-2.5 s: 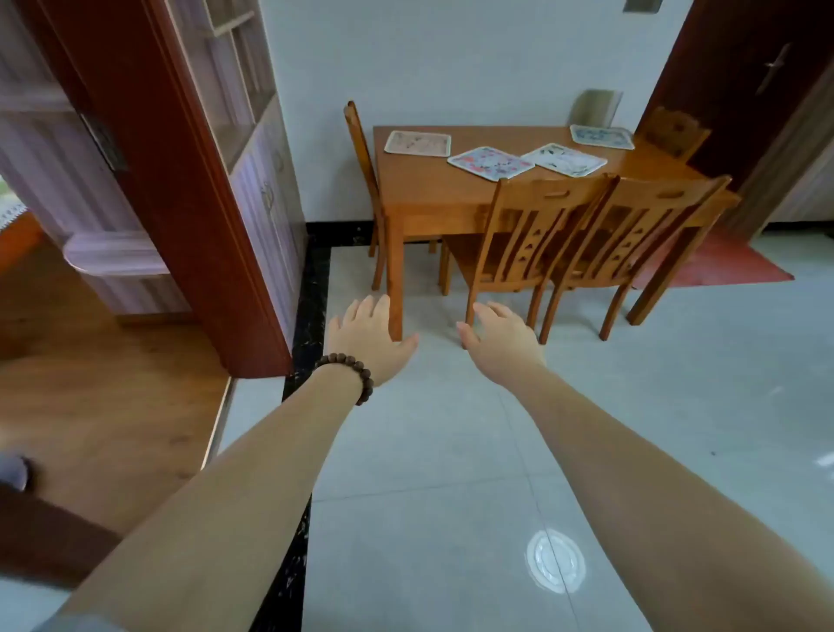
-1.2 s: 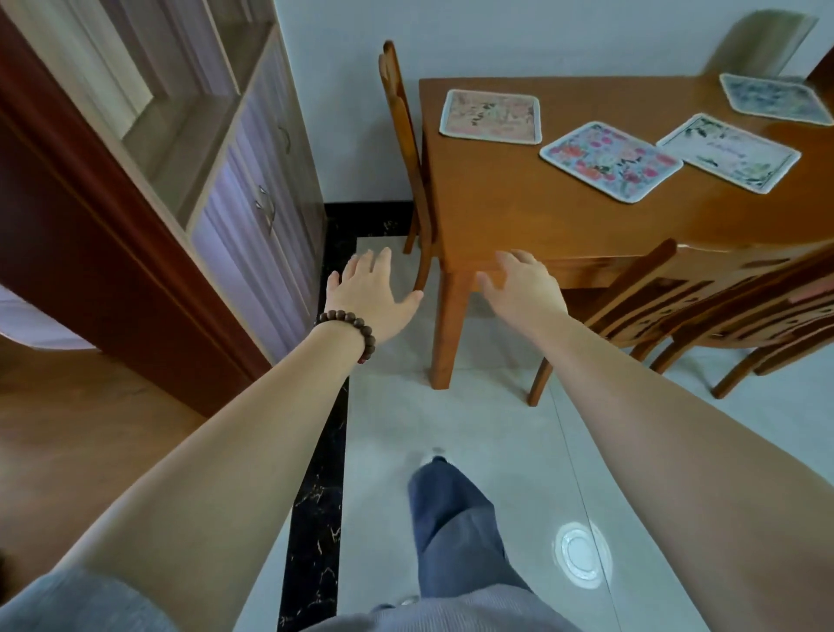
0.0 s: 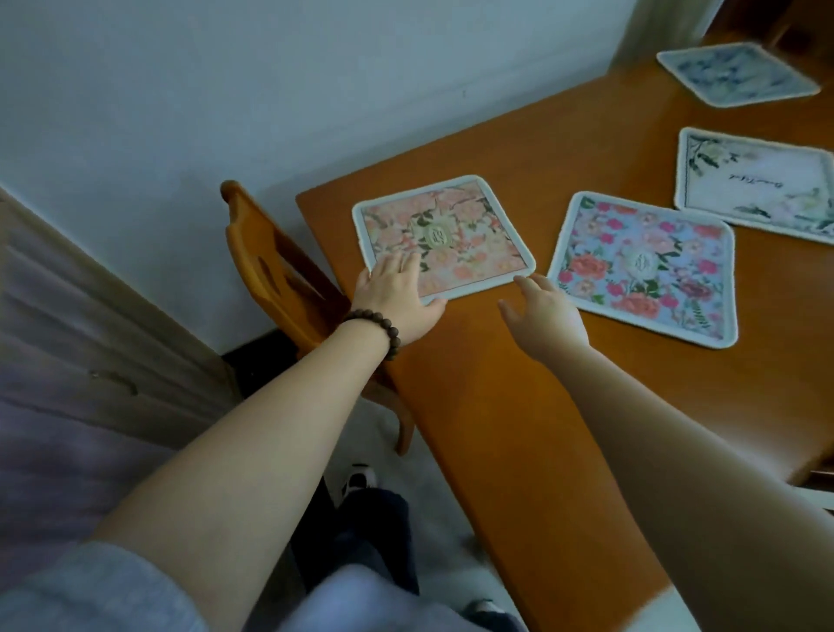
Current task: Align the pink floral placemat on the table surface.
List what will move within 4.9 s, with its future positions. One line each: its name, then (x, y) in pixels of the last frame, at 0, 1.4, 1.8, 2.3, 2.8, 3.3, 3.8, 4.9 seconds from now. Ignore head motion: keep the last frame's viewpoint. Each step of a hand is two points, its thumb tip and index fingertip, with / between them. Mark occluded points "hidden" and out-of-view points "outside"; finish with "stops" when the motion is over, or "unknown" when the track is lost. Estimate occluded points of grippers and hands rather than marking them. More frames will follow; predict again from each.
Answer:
pink floral placemat: (442, 236) (439, 242) (436, 240) (438, 245) (442, 251) (444, 258) (434, 249) (420, 261)
left hand: (443, 290)/(415, 244) (407, 230)/(396, 194) (387, 242)/(382, 215) (380, 248)/(374, 229) (410, 218)/(424, 187) (396, 231)/(414, 203) (353, 254)/(384, 208) (335, 271)/(370, 227)
right hand: (500, 296)/(519, 272) (420, 274)/(454, 261) (439, 253)/(462, 241) (459, 236)/(478, 219) (425, 275)/(475, 279) (427, 267)/(471, 274) (399, 279)/(463, 287) (357, 307)/(421, 289)

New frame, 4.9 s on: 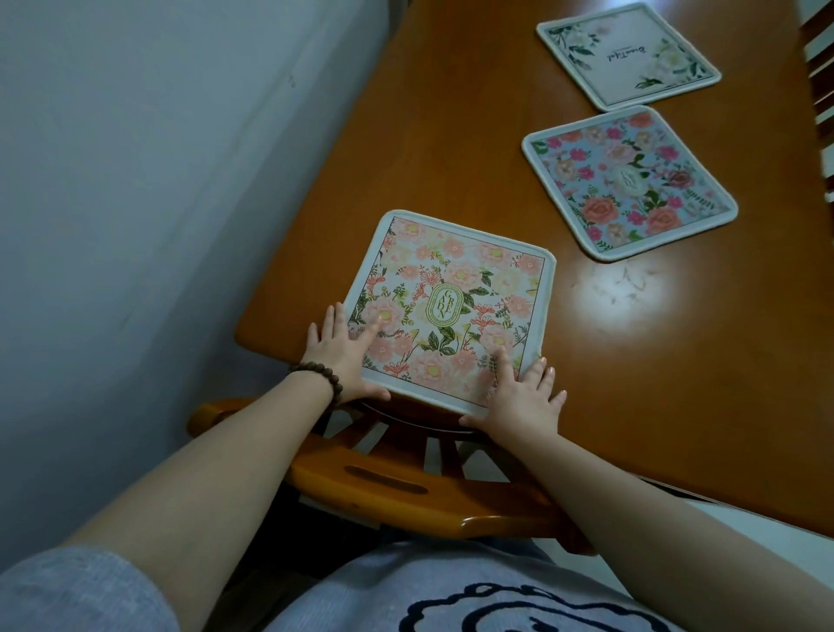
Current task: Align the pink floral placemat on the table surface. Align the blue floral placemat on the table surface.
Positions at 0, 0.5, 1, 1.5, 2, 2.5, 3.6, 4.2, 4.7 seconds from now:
light blue placemat with pink flowers: (629, 181) (629, 181) (629, 181) (629, 181) (629, 181) (629, 181) (629, 181) (631, 177) (612, 187)
left hand: (392, 392)/(377, 313) (526, 368)/(512, 313) (707, 382)/(693, 323) outside outside outside (799, 159)/(761, 167) (698, 192)/(653, 197) (634, 184)/(580, 196)
right hand: (457, 411)/(503, 341) (571, 367)/(611, 333) (798, 400)/(833, 373) outside outside outside (786, 96)/(751, 88) (713, 157)/(676, 133) (698, 167)/(663, 146)

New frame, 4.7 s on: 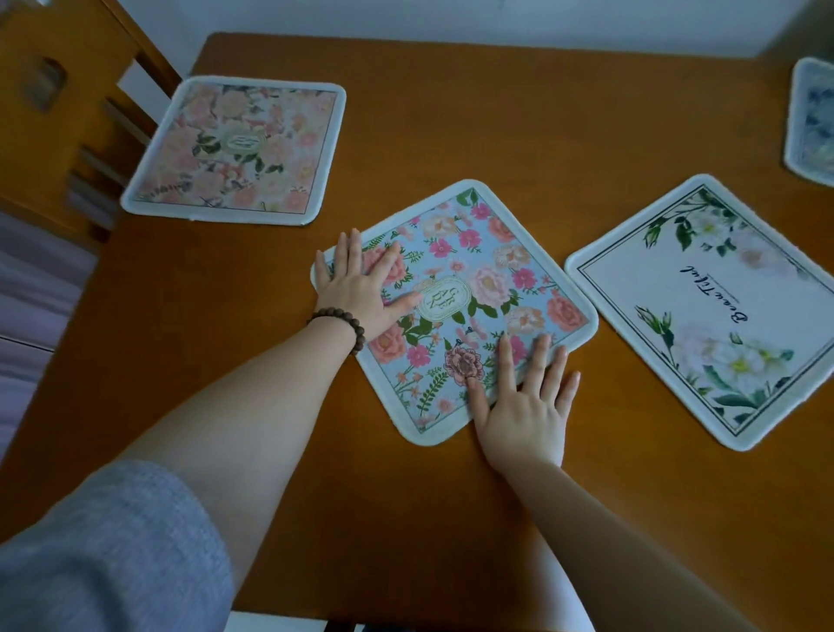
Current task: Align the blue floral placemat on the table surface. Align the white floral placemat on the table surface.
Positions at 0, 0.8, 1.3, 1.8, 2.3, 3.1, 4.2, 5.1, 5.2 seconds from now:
light blue placemat with pink flowers: (450, 302) (446, 370) (449, 387) (472, 418) (472, 452) (474, 469) (474, 481) stops
left hand: (421, 291)/(395, 240) (407, 416)/(354, 367) (380, 399)/(317, 346) (433, 457)/(389, 379) outside/(381, 475) (417, 631)/(389, 490) (706, 535)/(665, 418) (819, 456)/(746, 397) (792, 430)/(722, 376)
right hand: (474, 374)/(510, 334) (509, 418)/(528, 368) (523, 401)/(575, 359) (520, 439)/(554, 389) (503, 619)/(568, 490) outside/(563, 519) outside outside outside

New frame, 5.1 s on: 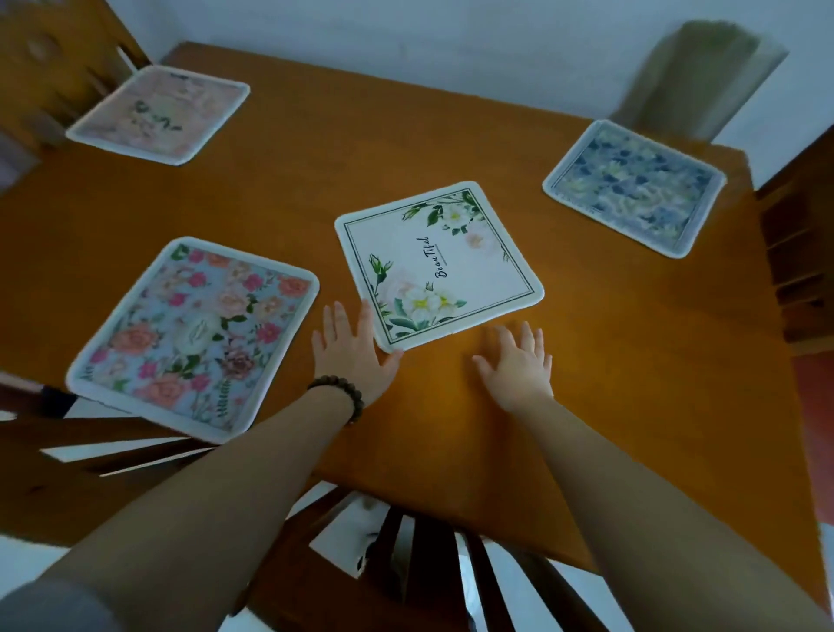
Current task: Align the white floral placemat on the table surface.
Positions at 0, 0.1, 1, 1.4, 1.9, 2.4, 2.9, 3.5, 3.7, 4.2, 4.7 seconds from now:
white floral placemat with "Beautiful" text: (438, 262) (438, 262) (461, 296) (481, 357) (503, 341) (503, 339) (499, 346) (480, 381) (480, 381) (474, 399) (473, 405)
left hand: (399, 343)/(362, 295) (400, 330)/(362, 285) (434, 374)/(401, 321) (421, 454)/(411, 368) (405, 365)/(403, 320) (486, 403)/(443, 352) (451, 376)/(432, 334) (416, 435)/(389, 366) (422, 481)/(406, 385) (397, 512)/(399, 410) (399, 507)/(398, 418)
right hand: (478, 352)/(499, 320) (482, 326)/(504, 295) (511, 357)/(540, 327) (513, 453)/(557, 418) (531, 431)/(565, 401) (547, 329)/(566, 296) (559, 359)/(582, 330) (523, 452)/(572, 427) (506, 470)/(555, 431) (487, 532)/(534, 452) (500, 532)/(539, 461)

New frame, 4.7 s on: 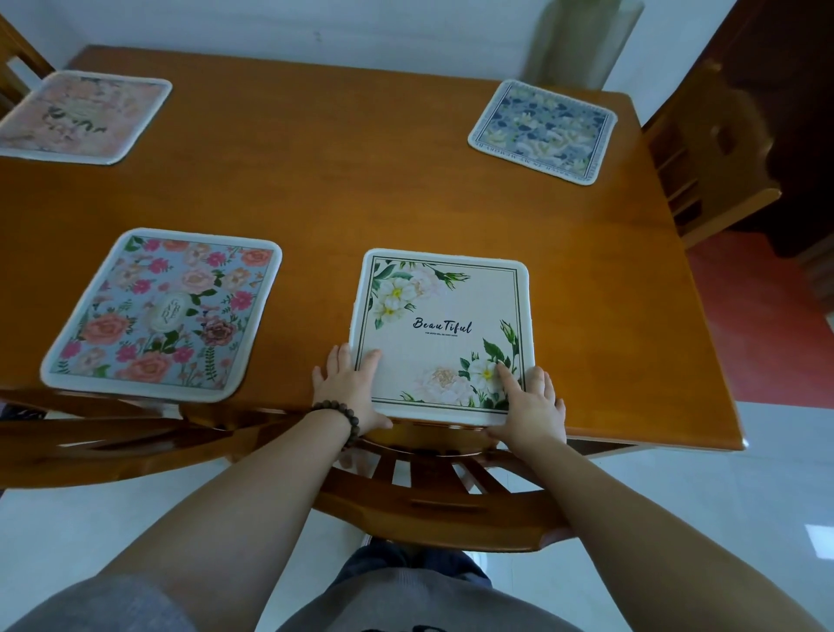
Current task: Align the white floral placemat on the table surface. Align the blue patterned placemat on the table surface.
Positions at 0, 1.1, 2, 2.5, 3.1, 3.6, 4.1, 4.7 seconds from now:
white floral placemat with "Beautiful" text: (442, 332) (482, 299) stops
blue patterned placemat with lettered border: (543, 130) (543, 130) (543, 130) (543, 130) (543, 130) (543, 130) (546, 130) (549, 165)
left hand: (393, 422)/(378, 349) (637, 373)/(619, 316) (785, 278)/(744, 236) (703, 194)/(661, 173) (642, 155)/(604, 149) (620, 149)/(589, 156) (591, 147)/(556, 158) (634, 178)/(600, 187)
right hand: (482, 423)/(504, 358) (733, 428)/(775, 401) outside (807, 158)/(800, 136) (684, 87)/(668, 73) (624, 89)/(602, 82) (595, 118)/(574, 105) (569, 142)/(539, 132)

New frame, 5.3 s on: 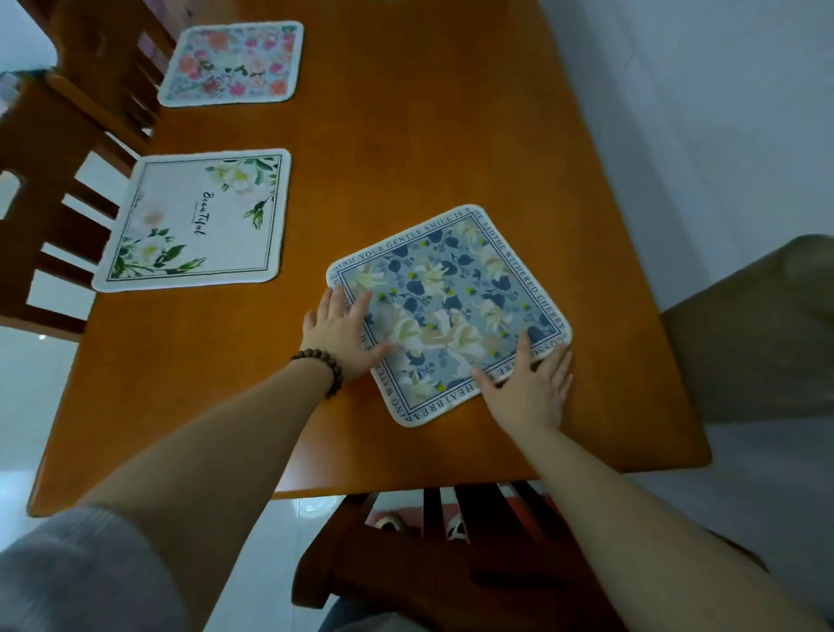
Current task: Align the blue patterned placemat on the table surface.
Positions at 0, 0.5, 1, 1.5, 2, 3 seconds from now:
blue patterned placemat with lettered border: (446, 310) (446, 313) (457, 337) (481, 353) (466, 352) (470, 373)
left hand: (392, 340)/(366, 285) (405, 300)/(379, 250) (408, 385)/(374, 326) (438, 437)/(387, 372) (456, 465)/(402, 370) (447, 493)/(404, 390)
right hand: (474, 366)/(528, 327) (459, 374)/(515, 337) (504, 365)/(536, 320) (531, 376)/(573, 329) (504, 435)/(544, 364) (520, 479)/(549, 384)

